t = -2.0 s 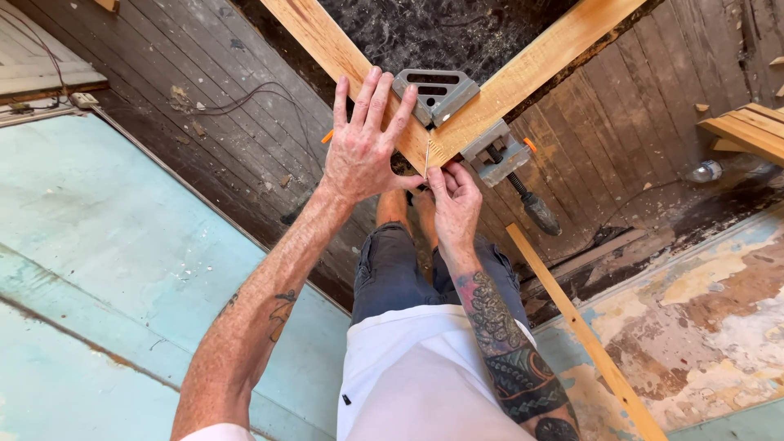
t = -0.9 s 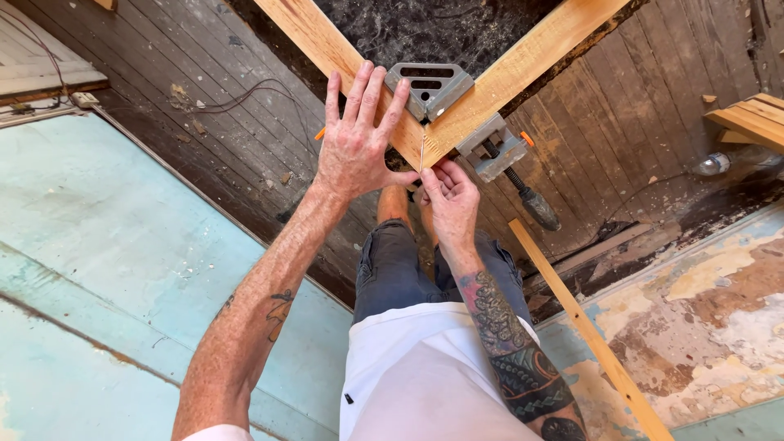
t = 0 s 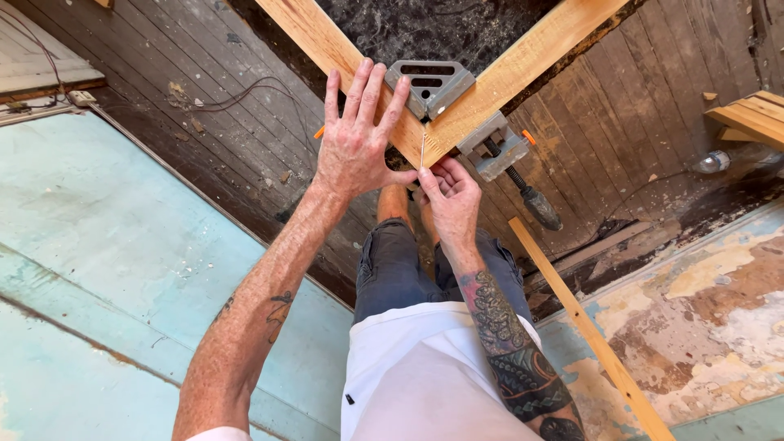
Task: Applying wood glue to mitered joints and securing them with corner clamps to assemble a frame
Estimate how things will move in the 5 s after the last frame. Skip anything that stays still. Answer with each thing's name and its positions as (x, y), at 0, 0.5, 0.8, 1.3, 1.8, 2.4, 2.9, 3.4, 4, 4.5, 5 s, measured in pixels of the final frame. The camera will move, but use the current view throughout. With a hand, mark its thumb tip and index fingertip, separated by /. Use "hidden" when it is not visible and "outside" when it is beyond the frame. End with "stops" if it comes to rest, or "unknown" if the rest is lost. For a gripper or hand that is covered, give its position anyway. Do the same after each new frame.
left hand: (436, 173)/(406, 81) (435, 174)/(407, 81) (438, 174)/(408, 81) (317, 177)/(323, 171) (394, 167)/(407, 122) (421, 169)/(405, 124) (424, 165)/(408, 122) (421, 164)/(408, 123) (336, 183)/(314, 145) (324, 220)/(323, 218) (314, 206)/(298, 206)

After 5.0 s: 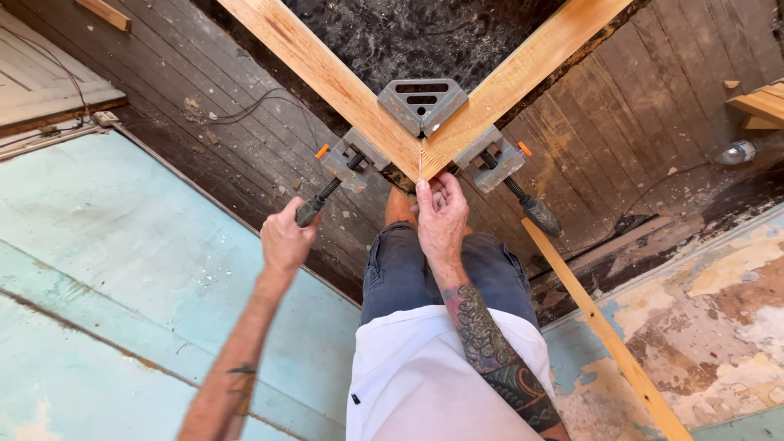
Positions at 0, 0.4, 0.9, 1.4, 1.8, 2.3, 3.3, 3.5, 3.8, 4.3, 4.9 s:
left hand: (322, 217)/(307, 218) (329, 222)/(314, 206) (396, 195)/(426, 146) (392, 194)/(425, 152) (396, 200)/(429, 160) (385, 270)/(391, 236) (487, 328)/(495, 273) (463, 308)/(466, 247) (315, 284)/(332, 208) (381, 324)/(403, 287) (436, 202)/(422, 187)
right hand: (421, 182)/(428, 171) (423, 183)/(430, 172) (422, 181)/(428, 173) (421, 180)/(427, 167) (433, 186)/(432, 163) (451, 214)/(455, 179) (500, 261)/(472, 204) (471, 330)/(459, 240) (402, 435)/(402, 306) (422, 345)/(414, 275) (484, 258)/(478, 242)

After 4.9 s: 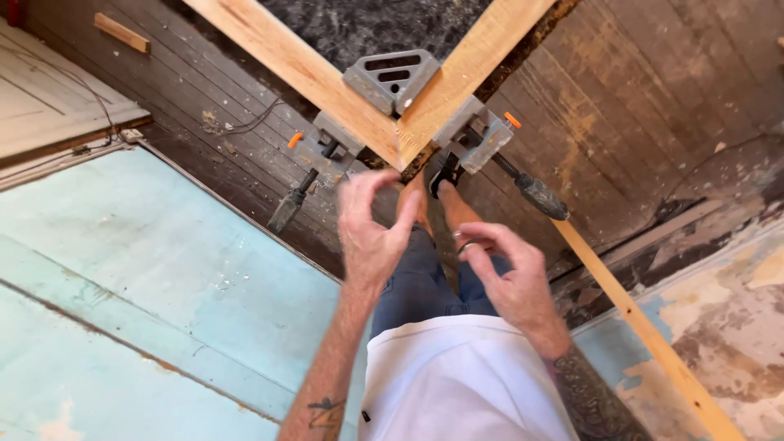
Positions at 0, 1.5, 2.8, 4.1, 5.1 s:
left hand: (412, 187)/(397, 172) (310, 242)/(338, 199) (342, 261)/(349, 247) (318, 260)/(324, 243) (293, 214)/(281, 182)
right hand: (467, 245)/(460, 228) (416, 276)/(394, 232) (416, 178)/(409, 149) (453, 173)/(426, 160) (478, 216)/(521, 184)

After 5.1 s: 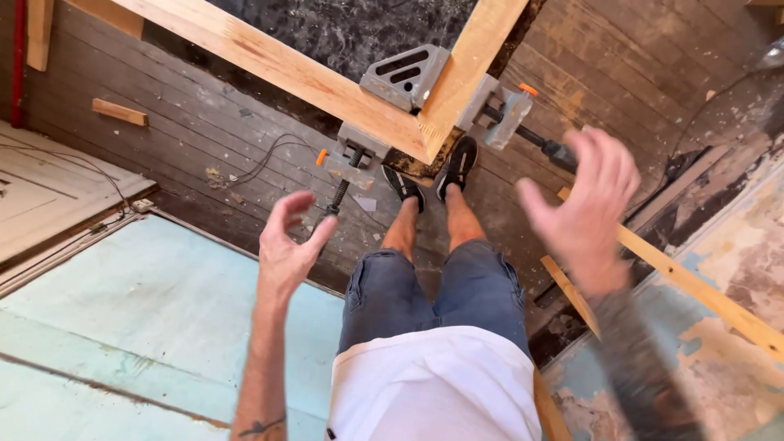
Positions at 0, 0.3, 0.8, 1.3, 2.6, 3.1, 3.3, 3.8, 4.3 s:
left hand: (336, 222)/(316, 195) (353, 222)/(344, 225) (355, 221)/(343, 225) (355, 222)/(346, 224) (353, 221)/(347, 225) (355, 220)/(350, 224) (353, 219)/(346, 225) (359, 219)/(343, 213) (457, 155)/(397, 89)
right hand: (520, 184)/(557, 143) (532, 148)/(563, 157) (535, 174)/(534, 176) (557, 176)/(571, 148) (532, 164)/(550, 171) (536, 155)/(558, 153) (540, 158)/(557, 155) (540, 161)/(554, 152) unknown

